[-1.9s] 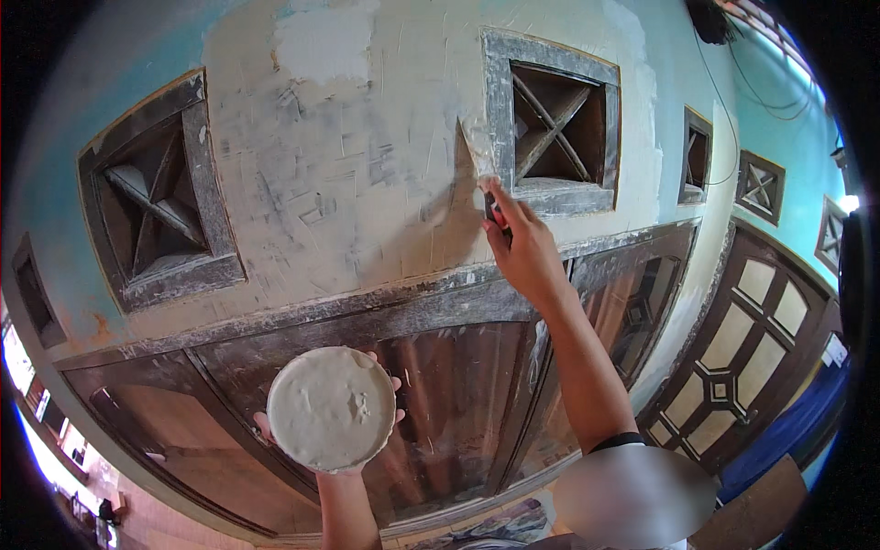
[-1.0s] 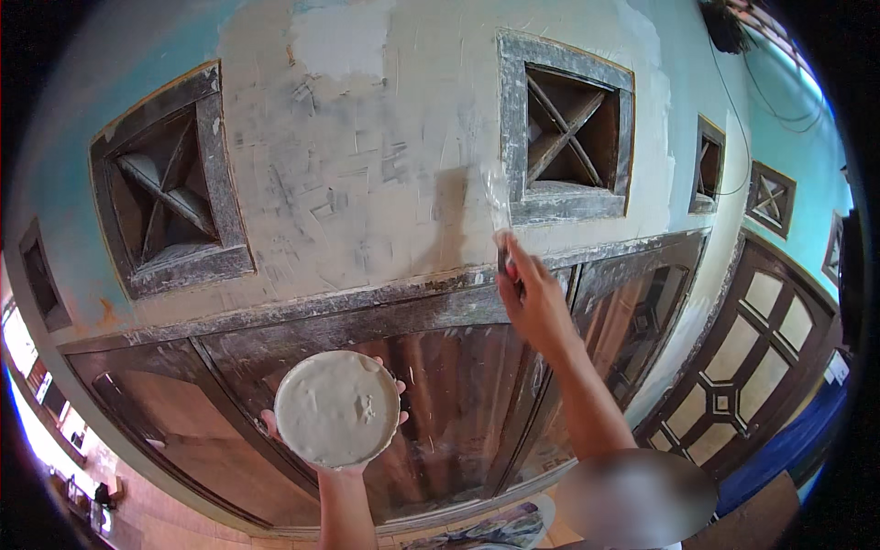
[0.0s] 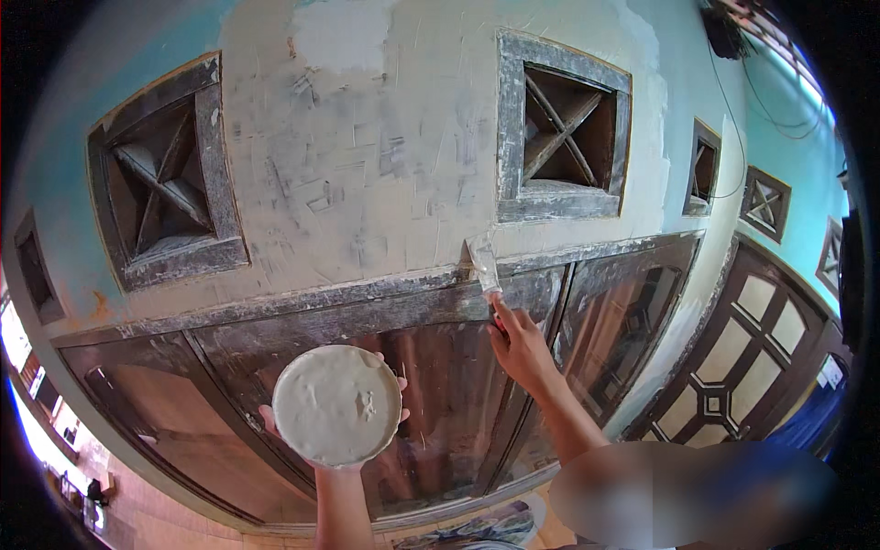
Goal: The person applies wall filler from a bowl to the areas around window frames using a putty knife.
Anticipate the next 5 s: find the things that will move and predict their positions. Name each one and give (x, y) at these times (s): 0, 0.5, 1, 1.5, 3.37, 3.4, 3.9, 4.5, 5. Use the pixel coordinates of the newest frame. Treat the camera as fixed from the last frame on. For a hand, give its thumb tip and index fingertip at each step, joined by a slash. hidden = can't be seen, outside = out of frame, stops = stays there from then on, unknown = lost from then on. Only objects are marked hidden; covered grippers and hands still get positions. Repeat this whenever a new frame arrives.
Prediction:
round bowl of wall filler: (337, 406) (340, 407) (346, 402) (351, 403) (414, 391) (416, 392) (424, 397) (442, 403) (458, 417)
putty knife with red and black handle: (491, 289) (487, 269) (493, 234) (484, 256) (499, 281) (497, 283) (482, 288) (497, 314) (524, 399)
left hand: (260, 410)/(348, 351) (262, 412)/(351, 353) (271, 402)/(360, 348) (276, 402)/(361, 351) (344, 397)/(418, 349) (347, 396)/(421, 348) (357, 405)/(426, 354) (378, 407)/(446, 358) (400, 408)/(456, 382)
right hand: (494, 320)/(497, 282) (487, 303)/(491, 263) (491, 280)/(497, 239) (488, 301)/(492, 261) (498, 329)/(506, 296) (497, 330)/(503, 298) (483, 330)/(487, 299) (500, 347)/(503, 319) (553, 405)/(541, 388)

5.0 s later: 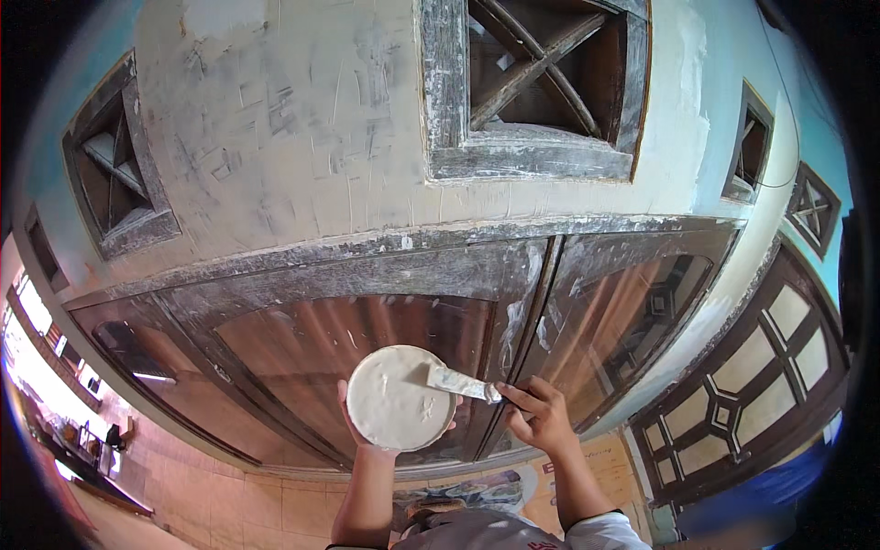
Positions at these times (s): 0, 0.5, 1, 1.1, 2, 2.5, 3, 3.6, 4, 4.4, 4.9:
round bowl of wall filler: (400, 399) (404, 405) (404, 403) (404, 404) (347, 375) (315, 378) (308, 378) (313, 374) (317, 364) (305, 346) (282, 349)
putty knife with red and black handle: (481, 392) (508, 380) (491, 393) (505, 381) (441, 373) (402, 374) (393, 380) (424, 377) (419, 350) (405, 333) (371, 338)
left hand: (339, 380)/(405, 359) (347, 383)/(406, 365) (342, 387)/(390, 364) (340, 385)/(400, 363) (268, 372)/(344, 321) (240, 378)/(308, 325) (239, 374)/(305, 327) (240, 369)/(313, 316) (241, 358)/(308, 307) (226, 346)/(291, 290) (209, 348)/(275, 292)
right hand: (517, 406)/(503, 384) (530, 406)/(522, 383) (519, 415)/(512, 391) (524, 408)/(520, 384) (488, 394)/(464, 364) (452, 388)/(423, 358) (445, 388)/(414, 363) (468, 380)/(453, 365) (468, 377)/(449, 348) (442, 369)/(430, 327) (404, 369)/(388, 330)

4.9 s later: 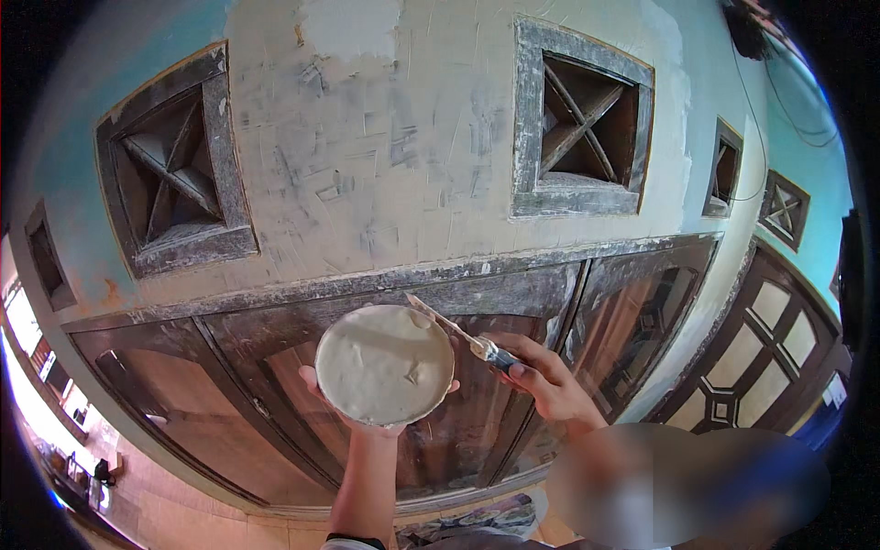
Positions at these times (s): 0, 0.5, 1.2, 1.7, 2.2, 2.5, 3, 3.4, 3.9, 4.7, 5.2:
round bowl of wall filler: (385, 364) (376, 366) (326, 356) (282, 367) (282, 375) (272, 384) (275, 387) stops
putty knife with red and black handle: (474, 344) (513, 164) (503, 145) (499, 143) (492, 143) (493, 205) (502, 216) (500, 224) (498, 231) (502, 149) (504, 193)
left hand: (299, 370)/(375, 311) (290, 366)/(378, 308) (241, 365)/(331, 295) (207, 384)/(280, 303) (210, 398)/(276, 314) (206, 402)/(271, 324) unknown
right hand: (509, 364)/(487, 337) (520, 216)/(530, 167) (502, 195)/(513, 149) (495, 196)/(508, 151) (487, 198)/(502, 149) (488, 252)/(502, 204) (492, 259)/(508, 215) (496, 262)/(511, 220) (491, 267)/(506, 224) (492, 203)/(507, 159) (492, 250)/(508, 204)

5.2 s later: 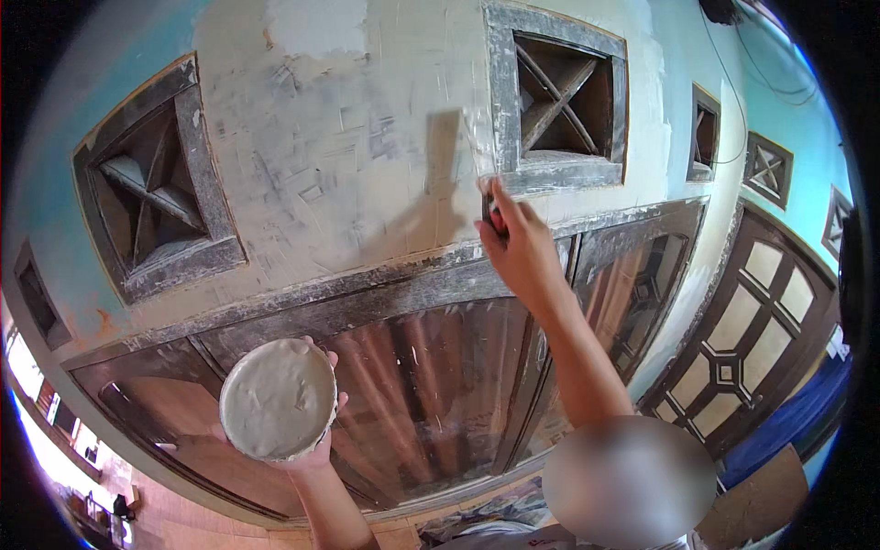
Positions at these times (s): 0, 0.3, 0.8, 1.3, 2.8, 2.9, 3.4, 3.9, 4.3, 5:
round bowl of wall filler: (281, 400) (282, 403) (290, 403) (289, 409) (311, 405) (312, 405) (379, 413) (444, 415) stops
putty knife with red and black handle: (487, 176) (488, 248) (480, 242) (475, 249) (491, 287) (494, 287) (510, 343) (513, 400) (528, 398) (537, 391)
right hand: (480, 234)/(491, 186) (483, 284)/(494, 245) (478, 282)/(487, 239) (472, 287)/(482, 246) (484, 323)/(495, 288) (486, 322)/(498, 286) (515, 371)/(517, 342) (539, 412)/(533, 395) (550, 404)/(547, 389) (558, 400)/(551, 385)

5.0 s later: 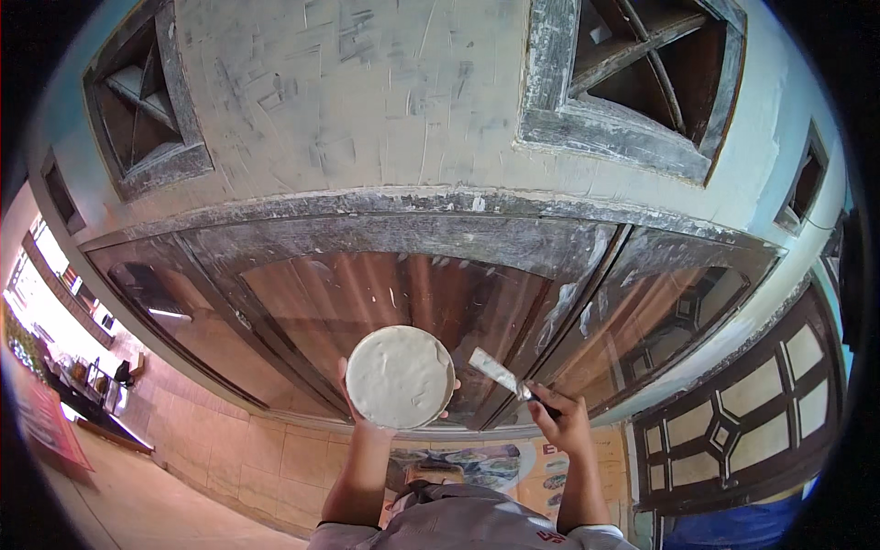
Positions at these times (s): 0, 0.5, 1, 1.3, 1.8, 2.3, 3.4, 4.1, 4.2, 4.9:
round bowl of wall filler: (400, 378) (412, 376) (408, 370) (403, 368) (405, 370) (423, 375) (406, 353) (283, 307) (232, 294) (111, 262)
putty knife with red and black handle: (514, 385) (498, 393) (498, 378) (493, 380) (504, 370) (531, 378) (506, 352) (463, 254) (445, 185) (397, 49)
left hand: (341, 360)/(400, 340) (344, 368)/(400, 335) (339, 373)/(392, 331) (334, 371)/(379, 332) (339, 371)/(395, 331) (352, 371)/(410, 336) (328, 345)/(397, 304) (211, 299)/(300, 246) (163, 298)/(234, 229) (60, 289)/(101, 202)
right hand: (532, 405)/(532, 385) (530, 407)/(524, 393) (530, 387)/(522, 371) (529, 386)/(518, 371) (534, 380)/(523, 363) (562, 383)/(546, 369) (532, 368)/(510, 366) (463, 313)/(480, 266) (457, 258)/(480, 194) (412, 116)/(422, 45)

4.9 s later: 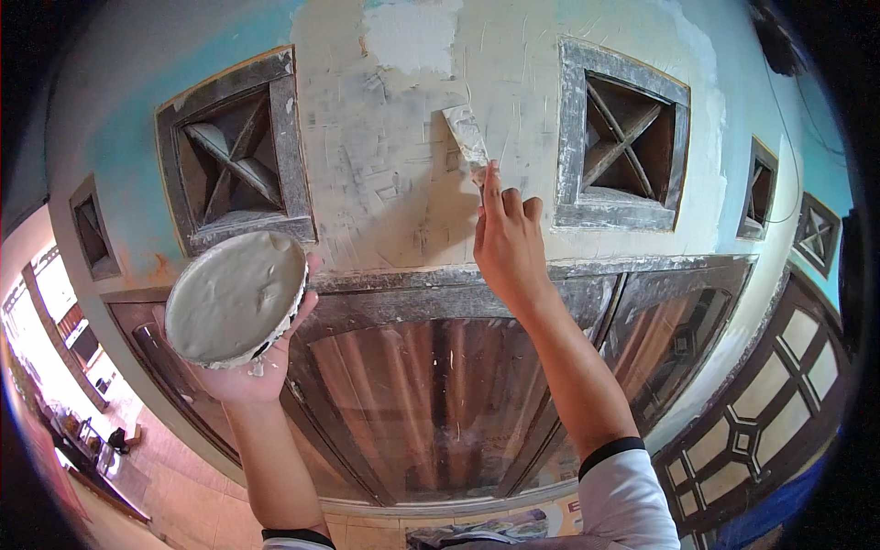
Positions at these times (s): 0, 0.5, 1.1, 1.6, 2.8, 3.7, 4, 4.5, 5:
round bowl of wall filler: (236, 298) (242, 309) (247, 308) hidden hidden (252, 327) (250, 332) (259, 337) (266, 340)
putty knife with red and black handle: (477, 165) (474, 173) (483, 141) (477, 133) (477, 182) (485, 159) (478, 249) (489, 198) (476, 163)
right hand: (486, 213)/(495, 164) (480, 215)/(489, 172) (480, 194)/(490, 147) (469, 185)/(482, 138) (475, 229)/(491, 183) (477, 211)/(493, 161) (471, 288)/(486, 241) (479, 242)/(496, 198) (468, 214)/(483, 166)

